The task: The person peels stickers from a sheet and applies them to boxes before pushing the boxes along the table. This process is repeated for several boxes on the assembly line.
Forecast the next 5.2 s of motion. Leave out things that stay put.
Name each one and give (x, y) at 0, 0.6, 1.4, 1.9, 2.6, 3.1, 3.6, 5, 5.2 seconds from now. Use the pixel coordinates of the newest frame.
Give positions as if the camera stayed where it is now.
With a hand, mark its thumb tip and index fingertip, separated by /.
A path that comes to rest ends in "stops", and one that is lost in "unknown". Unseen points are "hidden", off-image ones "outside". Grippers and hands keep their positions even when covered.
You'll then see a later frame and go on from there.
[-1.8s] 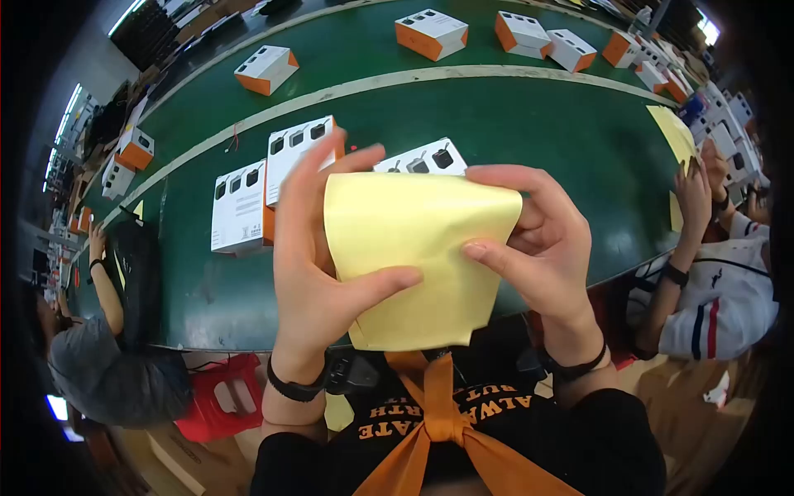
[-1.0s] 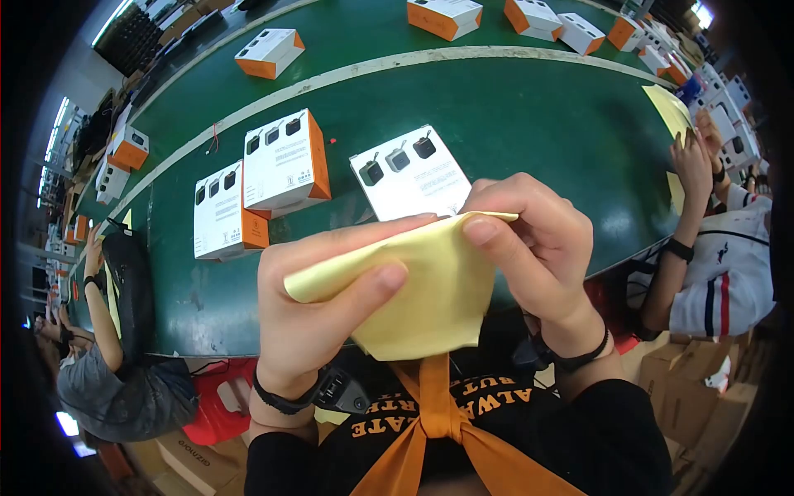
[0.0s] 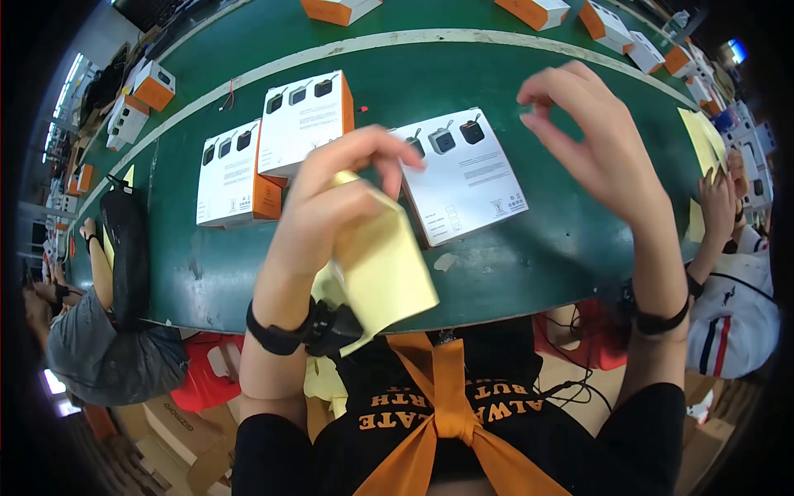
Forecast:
yellow sticker sheet: (378, 267) (404, 238) (409, 234) (410, 231) (405, 241) (360, 251) (349, 269) (611, 255) (597, 242)
white and orange speaker box: (459, 176) (471, 183) (473, 170) (476, 162) (521, 159) outside (562, 2) stops
clear round sticker: (524, 109) (462, 108) (462, 125) (457, 127) hidden hidden hidden hidden hidden
left hand: (375, 189)/(405, 166) (459, 168)/(445, 144) (458, 165)/(443, 143) (458, 166)/(445, 140) (452, 171)/(438, 129) (344, 138)/(346, 163) (400, 174)/(374, 194) (615, 200)/(616, 168) (591, 195)/(598, 169)
right hand: (539, 115)/(540, 103) (467, 114)/(463, 115) (469, 120)/(468, 119) (468, 124)/(464, 126) (470, 130)/(487, 114) (437, 62)/(422, 9) (229, 19)/outside (642, 205)/(658, 149) (627, 198)/(661, 153)

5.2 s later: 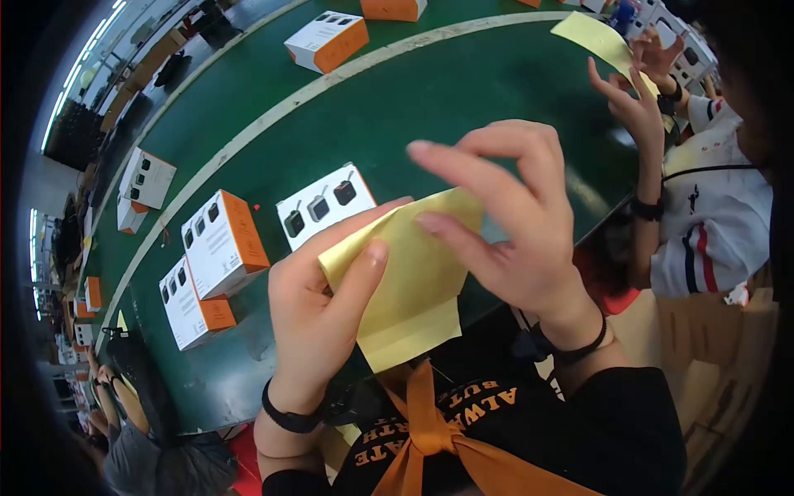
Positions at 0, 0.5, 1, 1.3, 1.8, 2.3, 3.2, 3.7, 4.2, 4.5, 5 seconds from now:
yellow sticker sheet: (409, 279) (412, 281) (272, 314) (285, 330) (300, 328) (299, 354) (310, 300) stops
white and orange speaker box: (326, 211) (326, 211) (326, 211) (326, 211) (326, 211) (326, 211) (341, 233) stops
clear round sticker: hidden hidden hidden (285, 209) (269, 226) (297, 220) (298, 196) (298, 188) (304, 188) (301, 188) (307, 187)
left hand: (375, 243)/(390, 202) (373, 233)/(378, 199) (242, 226)/(252, 216) (276, 249)/(269, 213) (279, 255)/(275, 253) (277, 266)/(270, 259) (298, 227)/(291, 207) stops
right hand: (440, 209)/(427, 152) (436, 232)/(429, 225) (388, 160)/(371, 161) (301, 193)/(288, 188) (286, 197)/(272, 186) (303, 214)/(305, 201) (300, 171)/(311, 160) (299, 185)/(314, 182) (306, 185)/(316, 178) stops

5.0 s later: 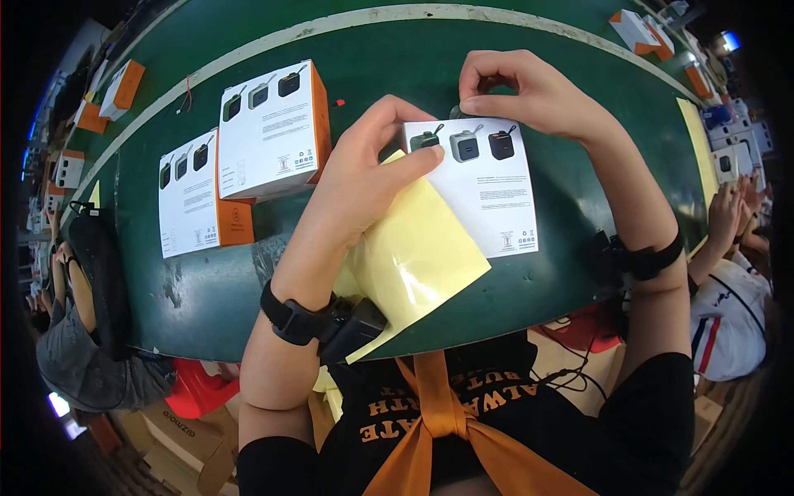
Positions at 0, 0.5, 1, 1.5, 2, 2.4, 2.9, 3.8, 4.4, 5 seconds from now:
yellow sticker sheet: (413, 250) (412, 252) (412, 251) (414, 252) (417, 222) (403, 201) (409, 205) (406, 199) (405, 204) (405, 207)
white and orange speaker box: (473, 188) (472, 186) (475, 186) (474, 187) (464, 199) (457, 201) (464, 210) (465, 216) (470, 221) (472, 225)
clear round sticker: (458, 114) hidden hidden hidden (457, 114) (440, 105) (451, 117) stops
left hand: (440, 155)/(431, 128) (442, 152)/(431, 132) (442, 154)/(434, 126) (438, 155)/(429, 128) (430, 155)/(422, 126) (417, 157)/(406, 130) (426, 165)/(412, 132) stops
right hand: (469, 111)/(473, 107) (466, 108)/(462, 104) (461, 119)/(453, 116) (466, 118)/(453, 111) (476, 104)/(454, 104) (458, 104)/(440, 101) (463, 107)/(449, 105) (468, 108)/(454, 110) (480, 138)/(468, 139) (403, 163)/(394, 163)

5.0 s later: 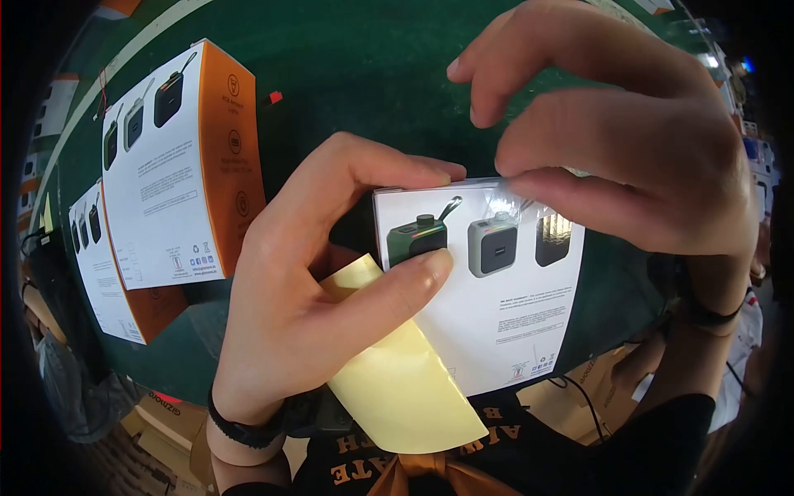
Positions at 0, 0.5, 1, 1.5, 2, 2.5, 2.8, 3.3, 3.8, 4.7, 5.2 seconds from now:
yellow sticker sheet: (397, 370) (398, 371) (404, 376) (410, 389) (356, 470) (343, 398) (352, 488) (482, 494) outside outside (317, 459)
white and orange speaker box: (481, 285) (479, 284) (474, 281) (473, 264) outside outside stops
left hand: (434, 265)/(418, 176) (444, 267)/(420, 174) (445, 268)/(424, 175) (453, 267)/(441, 186) (366, 388)/(356, 368) (425, 308)/(371, 285) (188, 428)/(239, 383) outside/(227, 439) outside outside (191, 383)/(264, 383)
right hand: (398, 320)/(379, 313) (491, 251)/(474, 247) unknown

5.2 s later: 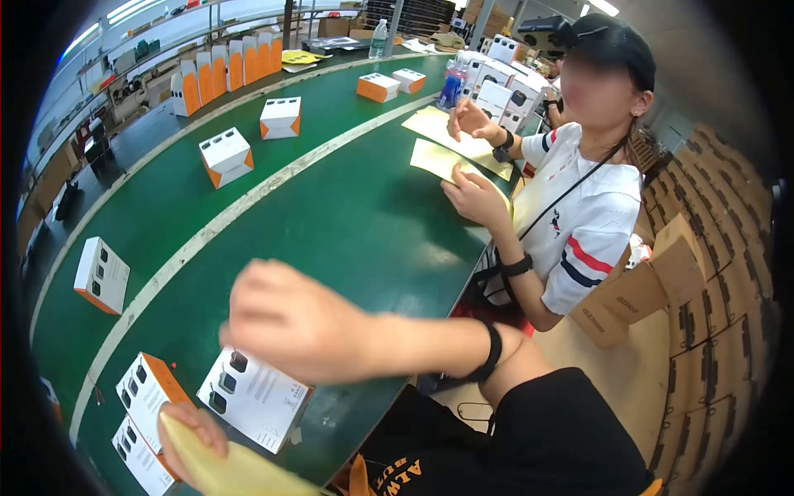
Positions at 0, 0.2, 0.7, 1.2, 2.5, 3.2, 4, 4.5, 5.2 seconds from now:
yellow sticker sheet: (230, 469) (247, 478) (254, 435) (251, 434) (256, 436) (207, 453) (196, 458) outside outside
white and orange speaker box: (254, 394) (254, 394) (257, 381) (254, 382) (247, 382) (182, 320) (85, 344) stops
clear round sticker: hidden hidden (219, 335) (236, 351) (241, 354) hidden hidden hidden hidden
left hand: (166, 415)/(181, 409) (176, 403)/(175, 382) (232, 368)/(229, 359) (232, 369)/(232, 362) (234, 372)/(229, 368) (162, 390)/(170, 385) (141, 445)/(118, 414) outside/(165, 480) outside/(214, 484)
right hand: (255, 350)/(249, 339) (267, 282)/(262, 278) (222, 328)/(217, 324) (232, 343)/(225, 342) (235, 333)/(230, 323) (230, 340)/(178, 303) (199, 439)/(167, 393) (252, 488)/(220, 449) (248, 470)/(222, 455)

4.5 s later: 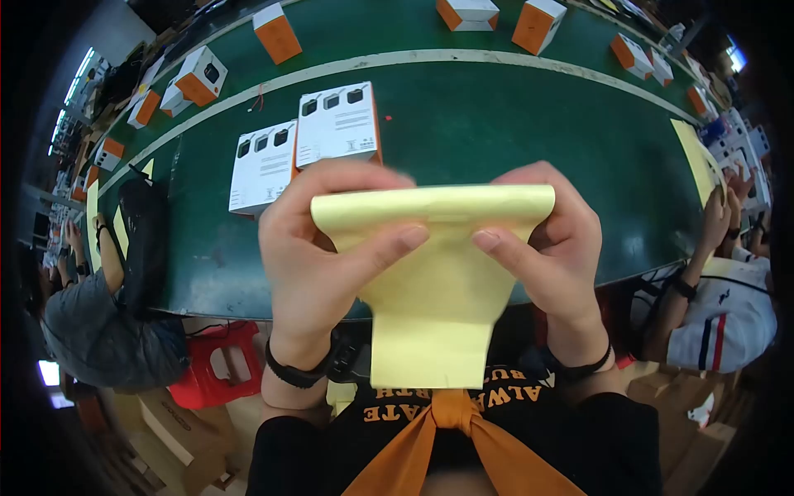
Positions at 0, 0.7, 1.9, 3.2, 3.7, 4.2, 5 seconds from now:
yellow sticker sheet: (434, 273) (430, 259) (415, 258) (411, 214) (413, 215) (407, 229) (369, 242)
white and orange speaker box: (337, 125) (337, 125) (389, 149) (444, 163) (443, 159) (453, 158) (423, 5)
clear round sticker: hidden hidden (482, 73) (437, 122) (440, 132) hidden hidden
left hand: (417, 235)/(362, 144) (412, 226)/(413, 201) (446, 219)/(432, 213) (430, 161)/(422, 142) (431, 163)/(422, 143) (427, 166)/(423, 136) (379, 169)/(383, 147)
right hand: (477, 231)/(491, 168) (479, 215)/(484, 174) (499, 76)/(498, 68) (445, 118)/(446, 115) (447, 124)/(450, 123) (455, 140)/(464, 130) (443, 21)/(428, 6)

